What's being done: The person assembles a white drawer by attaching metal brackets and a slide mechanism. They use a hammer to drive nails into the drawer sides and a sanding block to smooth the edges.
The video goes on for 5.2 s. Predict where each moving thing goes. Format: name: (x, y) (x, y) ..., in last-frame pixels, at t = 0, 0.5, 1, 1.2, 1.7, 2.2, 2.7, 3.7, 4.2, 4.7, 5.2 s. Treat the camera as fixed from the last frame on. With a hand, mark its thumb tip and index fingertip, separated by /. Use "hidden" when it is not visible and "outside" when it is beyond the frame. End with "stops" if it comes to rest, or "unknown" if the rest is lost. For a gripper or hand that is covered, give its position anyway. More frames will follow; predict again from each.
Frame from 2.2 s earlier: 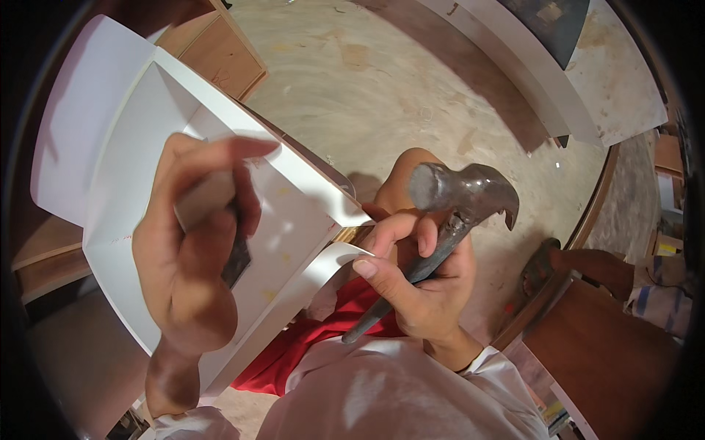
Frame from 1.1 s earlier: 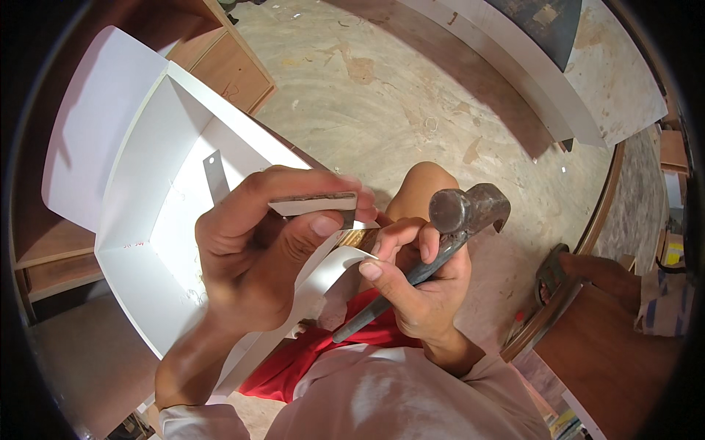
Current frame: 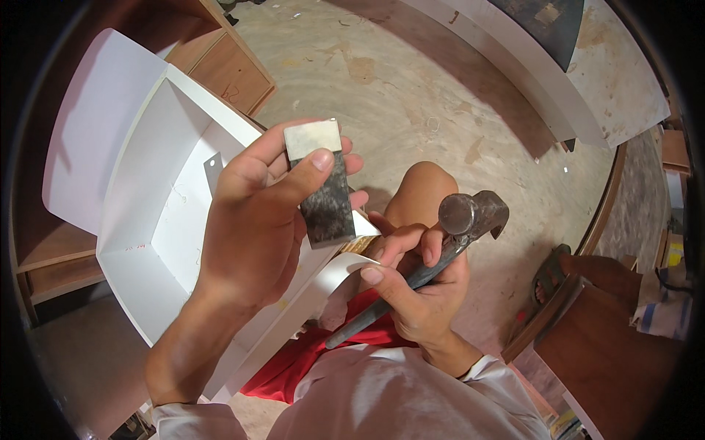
claw hammer: (448, 249) (444, 253) (448, 255) (451, 254) (454, 248) (450, 242) (451, 238) (478, 216) (522, 240) (505, 211) (422, 223)
flat metal blade with taped end: (321, 183) (302, 204) (339, 194) (348, 183) (330, 178) (309, 265) (305, 258) (298, 247) (300, 259) (307, 254) (302, 257)
left hand: (333, 151)/(340, 142) (317, 229)/(338, 194) (334, 237)/(363, 233) (352, 236)/(375, 227) (366, 171)/(365, 156) (346, 258)/(332, 244) (352, 271)/(340, 250) (349, 253)/(329, 254) (347, 267)/(335, 247) (352, 262)/(346, 239) (352, 265)/(321, 246)
right hand: (364, 268)/(423, 251) (358, 265)/(415, 253) (364, 260)/(420, 253) (363, 261)/(424, 251) (366, 254)/(425, 250) (364, 248)/(423, 245) (369, 253)/(422, 247) (422, 243)/(434, 236) (496, 282)/(521, 218) (475, 253)/(475, 205) (419, 255)/(409, 226)

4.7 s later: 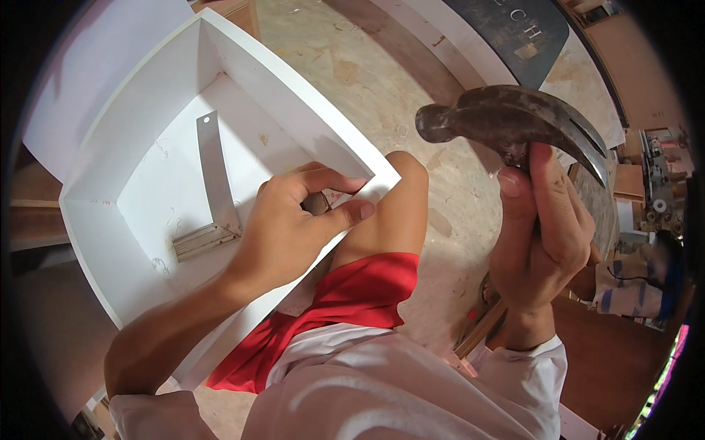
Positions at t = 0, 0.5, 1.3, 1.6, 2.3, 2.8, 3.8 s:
claw hammer: (515, 141) (436, 172) (450, 155) (447, 154) (468, 166) (430, 155) (487, 122)
flat metal blade with taped end: (316, 203) (318, 200) (318, 146) (327, 152) (329, 149) (310, 123) (308, 117)
left hand: (364, 210)/(352, 194) (367, 210)/(337, 193) (358, 168)/(357, 145) (363, 173)/(362, 153) (357, 173)/(367, 148) (340, 151)/(343, 121) (337, 141)/(348, 124)
right hand: (494, 173)/(501, 134) (430, 201)/(428, 173) (452, 175)/(450, 155) (449, 176)/(448, 152) (457, 198)/(461, 174) (433, 185)/(433, 159) (482, 149)/(489, 118)

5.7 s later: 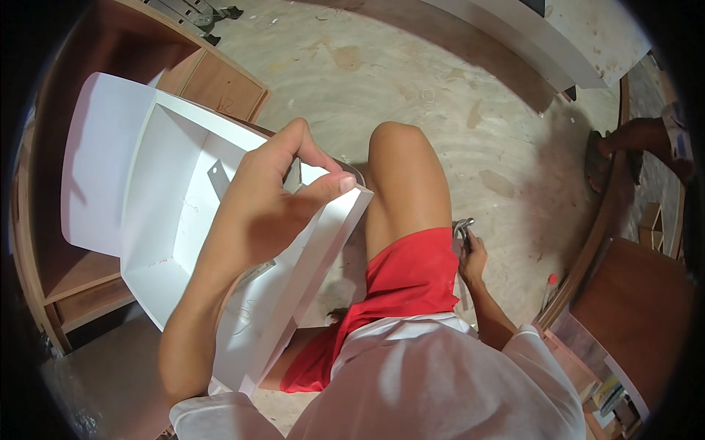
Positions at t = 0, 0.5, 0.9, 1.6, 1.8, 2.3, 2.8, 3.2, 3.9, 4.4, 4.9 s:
claw hammer: (464, 234) (459, 235) (515, 207) (275, 231) (287, 248) (470, 233) (457, 247) (442, 262) stops
flat metal blade with taped end: (293, 176) (309, 177) (296, 168) (282, 276) (287, 283) (192, 251) (342, 305) (354, 309) (302, 339) (321, 345) (287, 340)
left hand: (348, 179)/(316, 171) (361, 185)/(339, 180) (343, 184)/(345, 176) (312, 267)/(301, 241) (308, 266)/(293, 254) (206, 254)/(191, 251) (311, 354)/(330, 366) (291, 286)/(278, 265) (278, 319)/(295, 254) (280, 304)/(281, 275) (259, 322)/(277, 268)
right hand: (466, 243)/(468, 227) (456, 240)/(457, 230) (509, 212)/(502, 204) (379, 196)/(370, 168) (390, 197)/(378, 167) (469, 232)/(476, 221) (382, 309)/(364, 279) (346, 307)/(354, 264) (293, 351)/(318, 323) (312, 358)/(330, 329) (275, 353)/(297, 321)

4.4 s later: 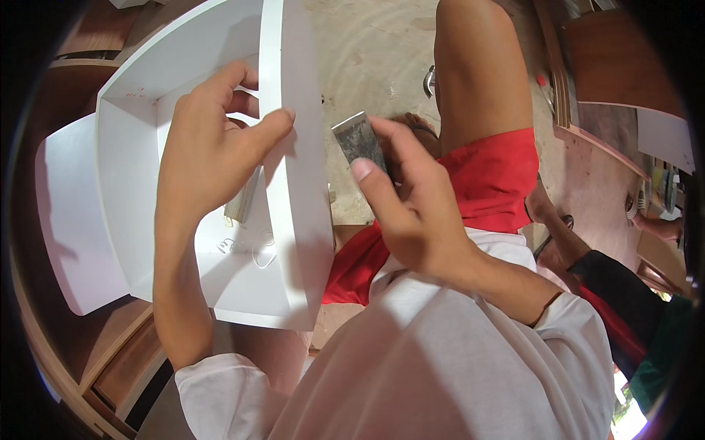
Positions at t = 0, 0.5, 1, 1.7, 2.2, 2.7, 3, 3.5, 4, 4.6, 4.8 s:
flat metal blade with taped end: (361, 148) (315, 157) (296, 162) (291, 137) (287, 144) (284, 130) (284, 113) (286, 87) (294, 107) (289, 88) (289, 101)
left hand: (283, 110)/(271, 97) (268, 144)/(265, 96) (280, 148)/(277, 95) (278, 126)/(277, 103) (282, 142)/(276, 106) (275, 125)/(269, 115) (276, 109)/(268, 123) (280, 86)/(261, 125) (282, 98)/(271, 108) (279, 86)/(274, 80) (279, 89)/(271, 78)
right hand: (360, 165)/(359, 130) (310, 179)/(314, 131) (286, 189)/(292, 137) (283, 164)/(293, 118) (281, 178)/(292, 121) (280, 166)/(292, 108) (281, 149)/(291, 95) (287, 112)/(290, 68) (286, 137)/(287, 75) (282, 115)/(284, 61) (288, 126)/(283, 66)

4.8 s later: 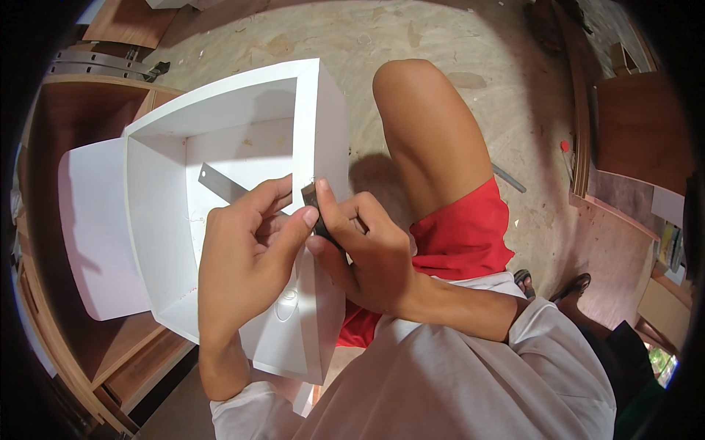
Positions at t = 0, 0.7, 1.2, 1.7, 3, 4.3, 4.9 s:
flat metal blade with taped end: (319, 218) (314, 201) (319, 185) (318, 178) (327, 204) (318, 181) (320, 170)
left hand: (311, 209)/(304, 183) (308, 201)/(298, 195) (311, 185)/(294, 210) (311, 175)/(294, 205) (290, 158)/(291, 148) (311, 164)/(299, 184) (313, 150)/(290, 191)
right hand: (316, 237)/(316, 182) (309, 236)/(320, 176) (313, 218)/(321, 161) (310, 217)/(326, 155) (318, 249)/(319, 177) (314, 213)/(312, 151) (311, 197)/(316, 135)

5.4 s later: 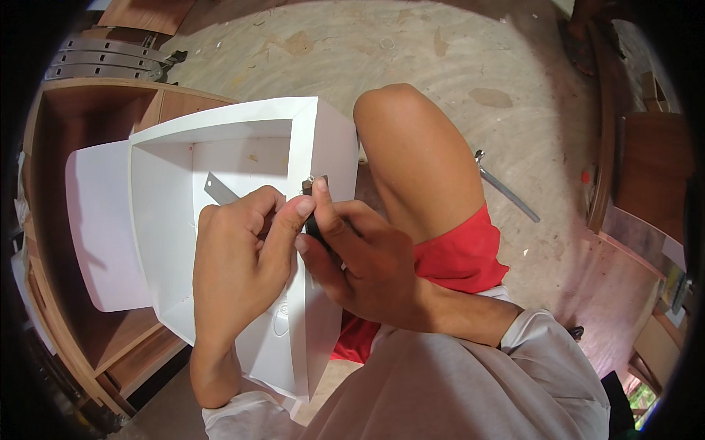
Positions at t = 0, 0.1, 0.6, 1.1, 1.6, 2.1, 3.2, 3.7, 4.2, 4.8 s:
flat metal blade with taped end: (313, 217) (313, 215) (316, 217) (309, 223) (310, 223) (311, 232) (306, 224) (307, 211) (307, 214) (306, 229)
left hand: (306, 195)/(287, 235) (305, 196)/(285, 234) (303, 221)/(294, 207) (315, 276)/(276, 209) (309, 264)/(280, 220) (308, 263)/(285, 222) (308, 255)/(285, 230) (310, 248)/(292, 235) (304, 242)/(289, 246) (301, 258)/(298, 261)
right hand: (304, 242)/(309, 179) (303, 243)/(310, 180) (304, 252)/(309, 183) (310, 247)/(305, 189) (308, 197)/(333, 104) (312, 209)/(296, 110) (302, 203)/(292, 116) (303, 189)/(290, 118) (305, 210)/(294, 111) (305, 225)/(288, 113)

